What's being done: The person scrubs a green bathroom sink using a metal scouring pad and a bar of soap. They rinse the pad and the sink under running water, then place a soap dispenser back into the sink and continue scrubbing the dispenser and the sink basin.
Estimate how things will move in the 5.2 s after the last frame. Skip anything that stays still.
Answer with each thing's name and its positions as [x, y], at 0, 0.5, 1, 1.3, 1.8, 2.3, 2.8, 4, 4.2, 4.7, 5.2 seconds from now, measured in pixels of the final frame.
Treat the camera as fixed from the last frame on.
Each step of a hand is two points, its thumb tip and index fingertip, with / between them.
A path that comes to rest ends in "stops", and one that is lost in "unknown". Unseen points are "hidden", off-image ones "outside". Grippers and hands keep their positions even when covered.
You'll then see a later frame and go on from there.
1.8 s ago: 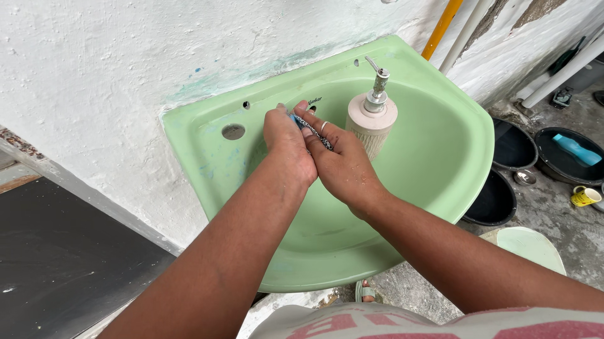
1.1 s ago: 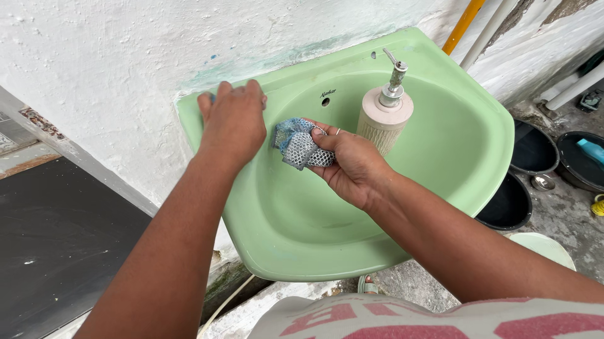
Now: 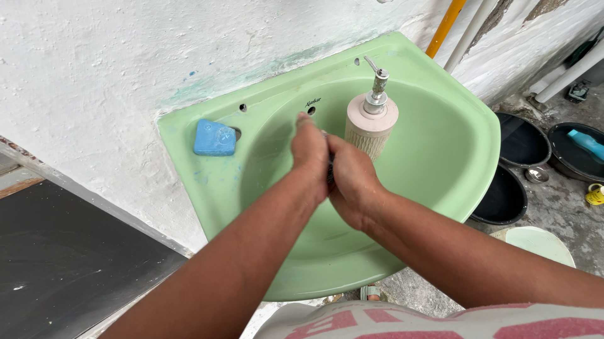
metal mesh scouring pad: [330, 169] [304, 141] [363, 157] [379, 141] [404, 123] [378, 111] [347, 98] [337, 111] [342, 122] [353, 114] [346, 112]
pink pump soap dispenser: [370, 122] [370, 122] [370, 122] [363, 123] [371, 135] [360, 127] [338, 130] [335, 123] [329, 118] [349, 120] [350, 114]
left hand: [302, 115]/[331, 130] [280, 121]/[305, 128] [318, 99]/[319, 102] [366, 121]/[349, 94] [369, 149]/[347, 104] [375, 125]/[345, 105] [356, 131]/[323, 107] [332, 98]/[321, 101] [318, 87]/[311, 98] [334, 83]/[321, 99] [333, 74]/[320, 95]
right hand: [325, 133]/[303, 140] [305, 140]/[288, 131] [352, 98]/[370, 136] [372, 128]/[365, 121] [427, 104]/[395, 102] [378, 91]/[360, 101] [350, 89]/[333, 96] [342, 113]/[329, 102] [342, 132]/[335, 117] [365, 120]/[346, 103] [362, 113]/[343, 101]

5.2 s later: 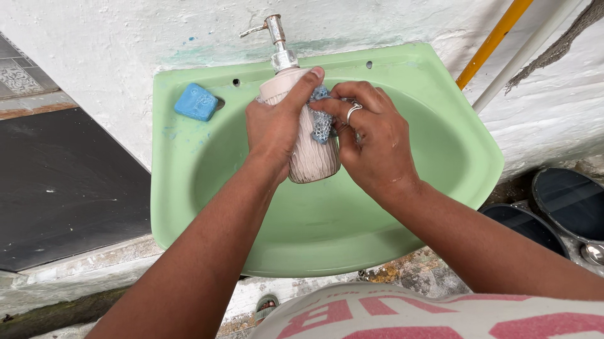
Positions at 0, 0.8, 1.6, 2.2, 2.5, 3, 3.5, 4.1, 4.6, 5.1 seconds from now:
metal mesh scouring pad: [323, 117] [317, 146] [315, 119] [331, 116] [323, 131] [341, 119] [328, 117] [331, 127] [337, 145] [338, 147]
pink pump soap dispenser: [301, 119] [285, 116] [281, 115] [290, 107] [282, 111] [287, 108] [282, 119] [279, 121] stops
left hand: [316, 75]/[311, 94] [297, 70]/[295, 87] [291, 69]/[287, 86] [308, 76]/[293, 81] [299, 67]/[288, 83] [290, 81]/[294, 82] [285, 90]/[283, 97] [276, 92]/[282, 99] [282, 97]/[284, 105] [284, 95]/[284, 100]
right hand: [342, 122]/[318, 105] [336, 152]/[311, 142] [316, 137]/[305, 111] [286, 175]/[301, 117] [280, 175]/[329, 101] [320, 142]/[312, 129] [315, 125]/[310, 102] [344, 146]/[315, 130] [349, 163]/[322, 147] [350, 165]/[324, 152]

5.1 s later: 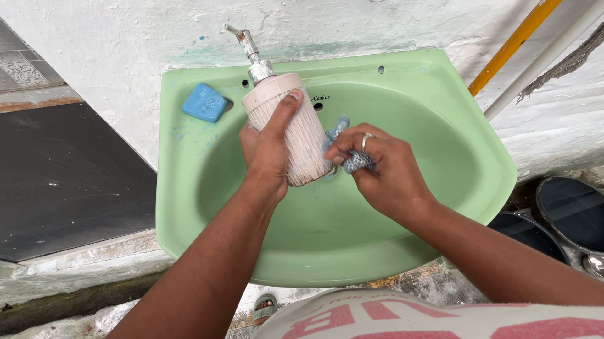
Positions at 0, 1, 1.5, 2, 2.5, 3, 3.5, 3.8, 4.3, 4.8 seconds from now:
metal mesh scouring pad: [347, 151] [342, 164] [332, 148] [334, 146] [337, 152] [339, 168] [337, 164] [336, 163] [357, 138] [348, 146]
pink pump soap dispenser: [287, 125] [281, 118] [275, 114] [283, 119] [283, 120] [284, 121] [284, 119] [281, 116] [286, 106] [284, 107]
left hand: [294, 96]/[292, 102] [283, 96]/[291, 105] [279, 91]/[284, 102] [290, 97]/[292, 105] [290, 96]/[291, 106] [289, 96]/[289, 108] [291, 95]/[291, 107] [286, 91]/[285, 106] [291, 93]/[301, 96] [301, 105]/[304, 106]
right hand: [359, 170]/[333, 156] [346, 179]/[321, 165] [334, 157]/[309, 139] [347, 161]/[319, 141] [351, 165]/[321, 148] [346, 179]/[319, 166] [345, 176]/[317, 160] [338, 169]/[316, 154] [335, 134]/[334, 126] [333, 160]/[325, 152]

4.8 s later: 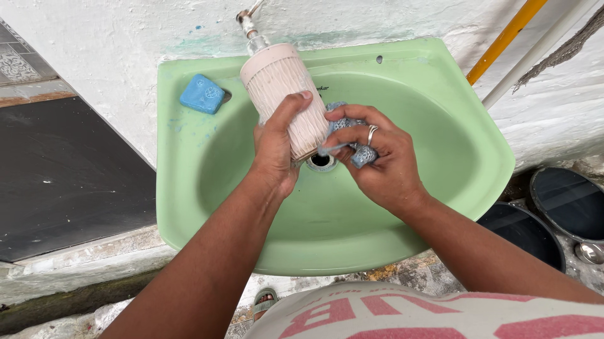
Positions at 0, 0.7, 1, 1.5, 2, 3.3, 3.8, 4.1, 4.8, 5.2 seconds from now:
metal mesh scouring pad: [350, 139] [349, 136] [345, 129] [327, 98] [319, 101] [348, 163] [349, 153] [341, 110] [341, 138] [333, 140]
pink pump soap dispenser: [285, 99] [282, 97] [286, 96] [298, 102] [296, 96] [308, 105] [286, 97] [294, 101] [298, 106] [296, 108]
left hand: [303, 96]/[305, 98] [303, 97]/[298, 96] [306, 91]/[301, 90] [280, 78]/[300, 82] [283, 79]/[307, 87] [332, 101]/[318, 94] [275, 78]/[278, 83] [282, 78]/[286, 87] [292, 85]/[291, 96] [292, 86]/[289, 96]
right hand: [335, 153]/[327, 144] [329, 153]/[323, 145] [323, 126]/[320, 111] [317, 111]/[314, 67] [310, 115]/[303, 92] [337, 160]/[311, 146] [326, 121]/[318, 122] [318, 119]/[317, 100] [341, 151]/[320, 141] [341, 158]/[321, 152]

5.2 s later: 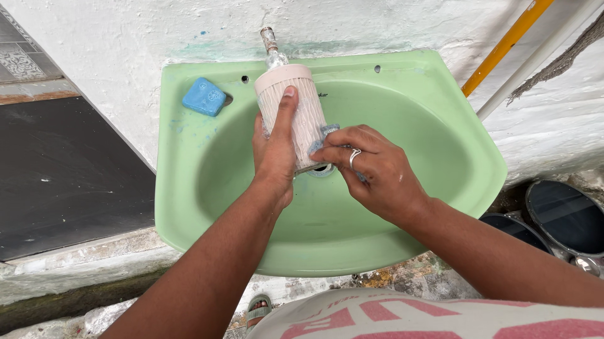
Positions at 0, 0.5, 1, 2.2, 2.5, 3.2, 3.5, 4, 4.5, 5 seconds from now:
metal mesh scouring pad: [328, 145] [315, 140] [314, 146] [347, 121] [338, 116] [331, 137] [327, 137] [316, 133] [317, 143] [323, 155]
left hand: [289, 93]/[287, 103] [284, 92]/[280, 103] [280, 89]/[275, 100] [292, 97]/[305, 107] [297, 98]/[290, 110] [296, 98]/[288, 101] stops
right hand: [336, 163]/[316, 156] [332, 163]/[309, 158] [332, 167]/[308, 165] [332, 111]/[322, 107] [324, 121]/[311, 105] [334, 152]/[314, 146] [328, 154]/[309, 147] [327, 159]/[307, 152] [310, 153]/[303, 148] [313, 159]/[318, 147]

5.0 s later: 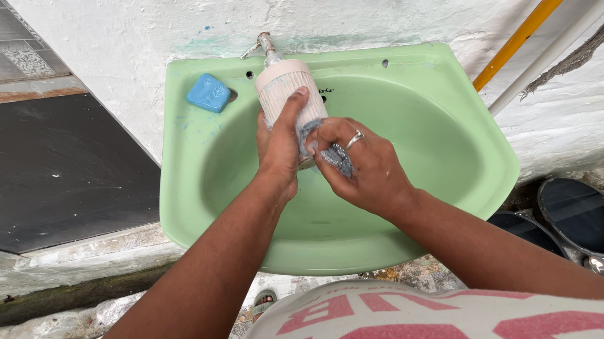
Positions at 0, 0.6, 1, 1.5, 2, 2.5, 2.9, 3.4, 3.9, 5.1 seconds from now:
metal mesh scouring pad: [327, 149] [334, 154] [348, 112] [345, 150] [345, 149] [344, 138] [340, 150] [339, 148] [330, 142] [336, 135]
left hand: [301, 93]/[290, 98] [296, 89]/[287, 98] [292, 90]/[317, 94] [289, 85]/[299, 97] [301, 90]/[300, 100] [303, 92]/[297, 103] [301, 90]/[299, 100] [301, 92]/[295, 101] stops
right hand: [316, 154]/[321, 141] [321, 159]/[322, 151] [335, 104]/[333, 97] [335, 156]/[324, 145] [340, 160]/[327, 153] [333, 141]/[323, 129] [321, 166]/[313, 157] [316, 157]/[311, 146] [307, 148]/[304, 136] [309, 131]/[309, 121]

